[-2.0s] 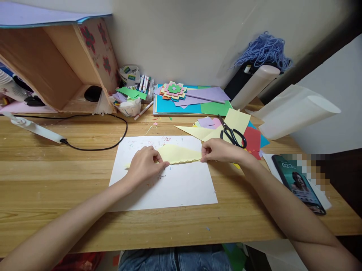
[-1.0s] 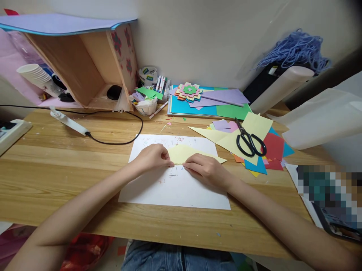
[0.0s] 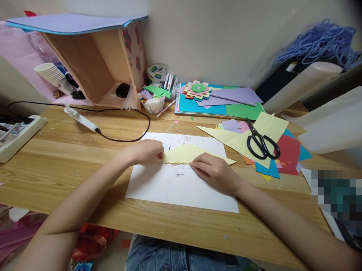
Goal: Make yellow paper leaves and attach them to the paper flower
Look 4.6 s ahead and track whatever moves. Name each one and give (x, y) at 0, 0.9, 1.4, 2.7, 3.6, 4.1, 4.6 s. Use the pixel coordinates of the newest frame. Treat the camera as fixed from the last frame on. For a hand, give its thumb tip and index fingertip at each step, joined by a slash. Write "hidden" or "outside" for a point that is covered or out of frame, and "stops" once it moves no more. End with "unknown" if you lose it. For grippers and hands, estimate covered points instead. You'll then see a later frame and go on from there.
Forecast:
pleated yellow paper triangle: (184, 155) (183, 155) (190, 152) (191, 167) (191, 167) (188, 162) (185, 160)
left hand: (159, 160)/(157, 163) (145, 161)/(143, 160) (187, 163)/(184, 165) (183, 159)/(185, 159) (180, 164)/(183, 157) (174, 155)/(177, 153) (163, 155)/(168, 150)
right hand: (196, 169)/(191, 169) (196, 169)/(191, 169) (195, 164)/(191, 166) (196, 159)/(195, 162) (200, 161)/(198, 165) (202, 155)/(198, 159) (201, 156)/(196, 160)

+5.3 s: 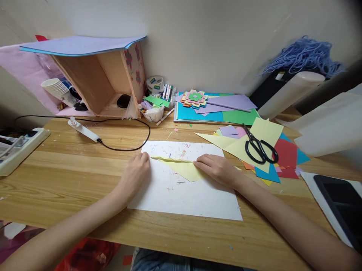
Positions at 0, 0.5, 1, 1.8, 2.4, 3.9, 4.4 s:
pleated yellow paper triangle: (186, 168) (196, 168) (198, 168) (200, 170) (197, 170) (193, 173) (191, 170)
left hand: (144, 161)/(149, 157) (197, 181)/(195, 161) (198, 181)/(197, 160) (205, 186)/(200, 160) (209, 193)/(197, 161) (191, 166)/(193, 168) (190, 161)/(187, 164)

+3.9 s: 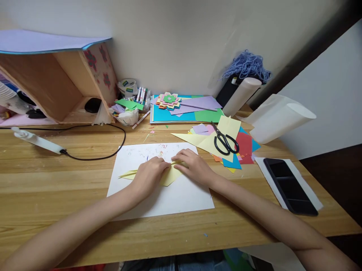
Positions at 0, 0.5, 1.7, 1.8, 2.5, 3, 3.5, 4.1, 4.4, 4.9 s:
pleated yellow paper triangle: (169, 173) (166, 170) (170, 156) (169, 156) (171, 156) (175, 157) stops
left hand: (167, 167)/(170, 168) (165, 163)/(164, 165) (166, 161)/(162, 162) (167, 161)/(161, 162) (167, 160)/(158, 164) (165, 164)/(173, 164) (164, 163)/(172, 161) (173, 160)/(172, 161) stops
right hand: (176, 166)/(173, 162) (177, 160)/(175, 161) (176, 160)/(179, 164) (175, 160)/(179, 163) (186, 162)/(192, 160) (192, 163)/(195, 161) (198, 162)/(200, 162) (198, 159)/(199, 161) (199, 157)/(200, 161) (203, 157)/(204, 161)

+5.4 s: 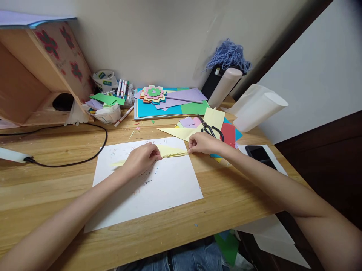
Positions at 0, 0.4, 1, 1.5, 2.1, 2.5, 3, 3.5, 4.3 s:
pleated yellow paper triangle: (163, 151) (163, 151) (158, 151) (146, 156) stops
left hand: (160, 156)/(158, 157) (161, 157)/(156, 157) (162, 158)/(157, 158) (127, 167)/(135, 162) (126, 165)/(130, 163) (123, 160)/(127, 162) (125, 165)/(130, 161) (125, 165)/(126, 164) (136, 176)/(124, 164)
right hand: (190, 152)/(192, 151) (196, 150)/(200, 149) (166, 161)/(159, 159) (167, 162)/(158, 160) (167, 160)/(156, 159) (165, 161)/(157, 160) (165, 161)/(156, 160) (165, 162)/(157, 160) (165, 165)/(158, 161)

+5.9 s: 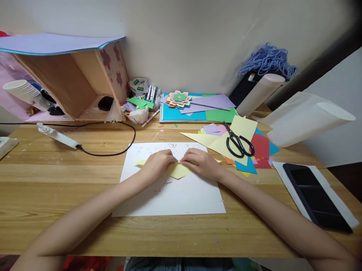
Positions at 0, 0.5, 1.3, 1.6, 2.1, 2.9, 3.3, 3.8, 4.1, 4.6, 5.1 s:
pleated yellow paper triangle: (178, 169) (178, 169) (171, 162) (170, 162) (170, 162) (180, 160) (181, 160) (181, 159) (183, 159) (181, 164) (181, 161)
left hand: (171, 161)/(177, 164) (169, 170)/(174, 167) (154, 161)/(156, 162) (145, 162)/(148, 163) (136, 164)/(144, 157) (186, 175)/(177, 153) (187, 175)/(178, 153) (186, 175)/(179, 153) (182, 167)/(180, 155) (175, 162)/(177, 162) (173, 161)/(174, 164)
right hand: (184, 163)/(181, 164) (188, 167)/(182, 167) (185, 158)/(179, 159) (185, 158)/(179, 158) (185, 159)/(179, 158) (193, 158)/(189, 156) (200, 158)/(193, 155) (204, 157)/(195, 154) (200, 155)/(196, 154) (199, 160)/(197, 160) (204, 158)/(200, 160)

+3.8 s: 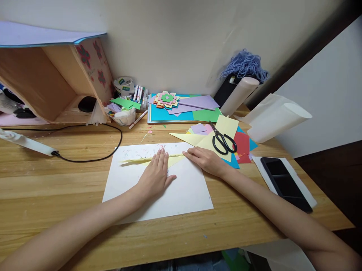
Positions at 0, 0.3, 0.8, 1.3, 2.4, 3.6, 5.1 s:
left hand: (176, 175)/(168, 155) (171, 168)/(169, 156) (164, 163)/(166, 163) (162, 163)/(163, 166) (161, 161)/(161, 162) (163, 164)/(165, 165) (167, 164)/(169, 164)
right hand: (192, 157)/(184, 154) (188, 155)/(184, 154) (187, 160)/(186, 160) (192, 157)/(188, 160) (197, 155)/(195, 148) (202, 152)/(200, 150) (204, 153)/(202, 148)

